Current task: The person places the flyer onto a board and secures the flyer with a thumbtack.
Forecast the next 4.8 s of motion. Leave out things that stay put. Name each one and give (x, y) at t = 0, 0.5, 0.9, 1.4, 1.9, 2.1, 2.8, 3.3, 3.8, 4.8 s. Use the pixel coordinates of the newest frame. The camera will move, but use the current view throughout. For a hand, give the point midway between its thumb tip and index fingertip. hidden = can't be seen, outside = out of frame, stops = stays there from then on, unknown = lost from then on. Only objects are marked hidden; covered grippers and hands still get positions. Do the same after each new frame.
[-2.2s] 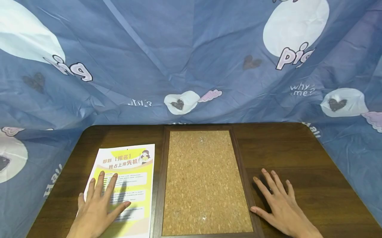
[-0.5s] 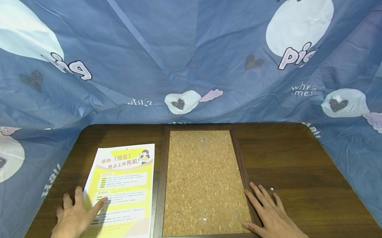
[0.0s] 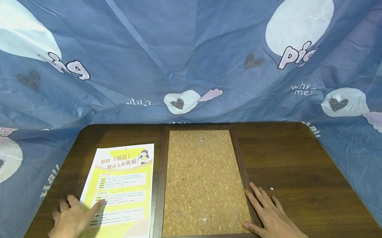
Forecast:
yellow and white flyer: (120, 190) (120, 190) (120, 190) (118, 190) (116, 191) (114, 191) (111, 192) (113, 186) (116, 182) (135, 176)
left hand: (91, 193) (93, 196) (96, 197) (90, 199) (85, 197) (84, 196) (81, 194) (81, 191) (90, 190) (111, 182)

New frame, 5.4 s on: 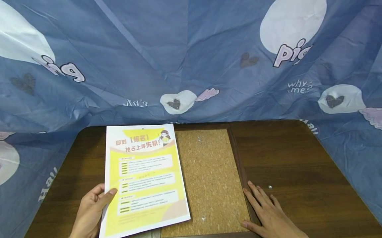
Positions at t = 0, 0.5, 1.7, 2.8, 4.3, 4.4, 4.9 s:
yellow and white flyer: (144, 177) (155, 177) (166, 174) (182, 173) (196, 172) (197, 172) (201, 172)
left hand: (120, 183) (130, 182) (140, 181) (155, 177) (169, 175) (170, 175) (174, 175)

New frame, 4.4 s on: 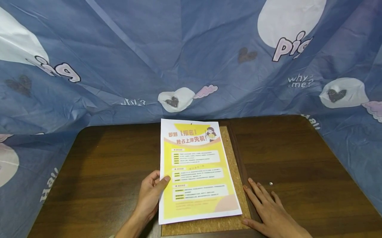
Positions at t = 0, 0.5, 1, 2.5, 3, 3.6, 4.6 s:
yellow and white flyer: (197, 170) (201, 170) (204, 170) (205, 173) stops
left hand: (169, 174) (173, 174) (177, 173) (180, 174) (180, 175) (179, 174) (169, 178)

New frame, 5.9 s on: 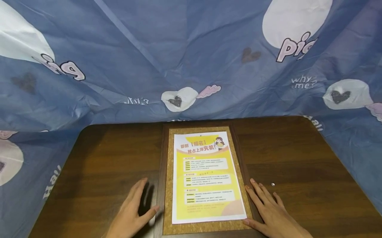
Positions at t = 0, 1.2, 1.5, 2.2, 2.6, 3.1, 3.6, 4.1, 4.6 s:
left hand: (154, 187) (160, 208) stops
right hand: (240, 197) (240, 197) (240, 198) (251, 185) (260, 180) (262, 182) (263, 181) stops

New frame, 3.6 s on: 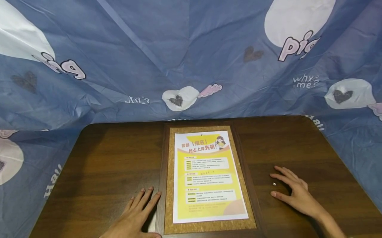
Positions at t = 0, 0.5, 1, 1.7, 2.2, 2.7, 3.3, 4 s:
small silver thumbtack: (274, 184) (274, 184) (273, 184) (274, 184) (276, 183) (280, 181) (278, 181) (277, 172)
right hand: (264, 181) (265, 181) (267, 181) (267, 182) (270, 180) (272, 178) (273, 178) (272, 171)

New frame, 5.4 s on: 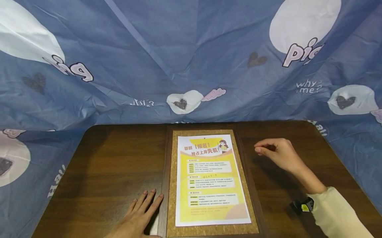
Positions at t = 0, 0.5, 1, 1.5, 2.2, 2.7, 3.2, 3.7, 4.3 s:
small silver thumbtack: (255, 147) (243, 140) (233, 135) (219, 132) (207, 131) (205, 132) (205, 133) (203, 136) (203, 138)
right hand: (251, 147) (238, 139) (227, 135) (215, 132) (203, 131) (201, 131) (201, 132) (200, 134) (200, 137)

